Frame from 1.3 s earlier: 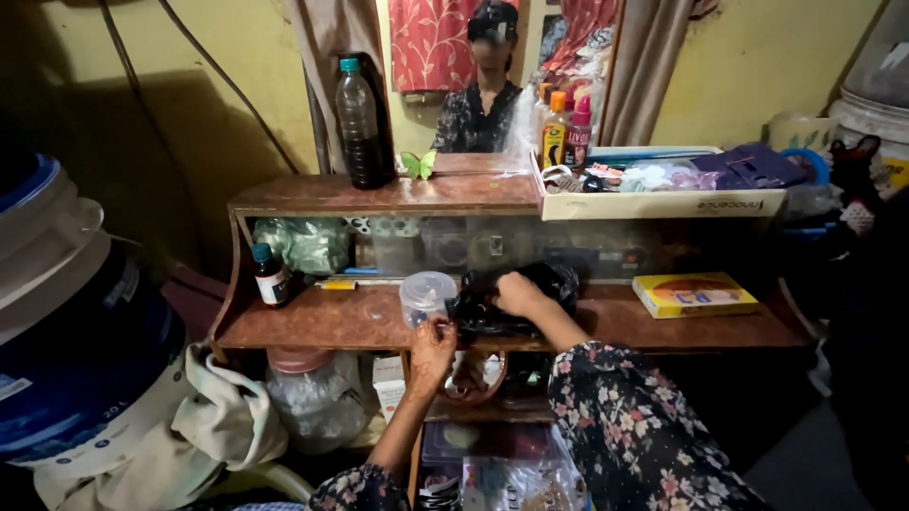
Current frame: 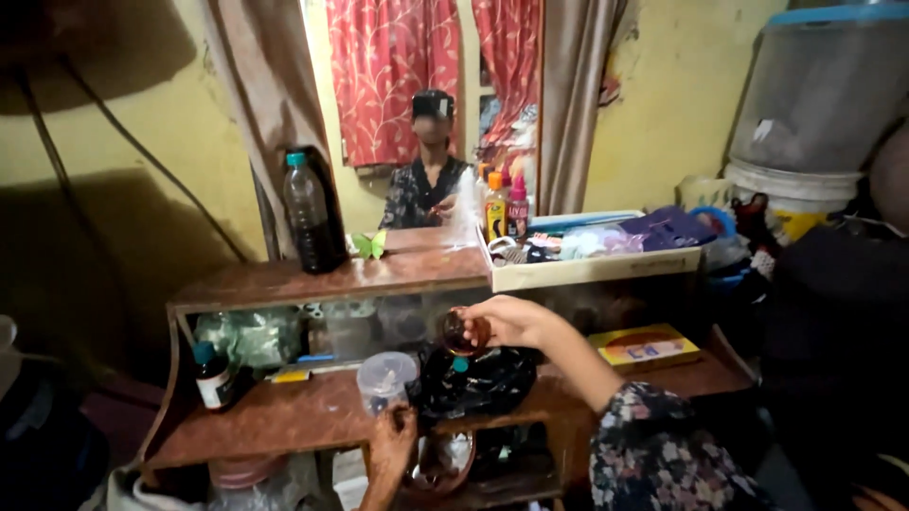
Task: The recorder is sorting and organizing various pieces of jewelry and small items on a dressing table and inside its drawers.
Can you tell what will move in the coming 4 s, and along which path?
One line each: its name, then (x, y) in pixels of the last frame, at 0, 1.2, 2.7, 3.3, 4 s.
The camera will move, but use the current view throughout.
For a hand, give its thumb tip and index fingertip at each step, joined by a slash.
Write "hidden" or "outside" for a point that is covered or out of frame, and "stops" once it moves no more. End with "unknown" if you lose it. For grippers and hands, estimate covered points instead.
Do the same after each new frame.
reddish-brown bangles: (464, 331) (495, 238) (505, 242) stops
left hand: (411, 413)/(405, 405) (415, 419)/(410, 413) (424, 400)/(417, 392) (447, 374)/(462, 376) (427, 401)/(424, 394)
right hand: (467, 313)/(461, 320) (501, 250)/(496, 241) (481, 362)/(478, 358) (477, 360)/(474, 356) (491, 377)/(491, 373)

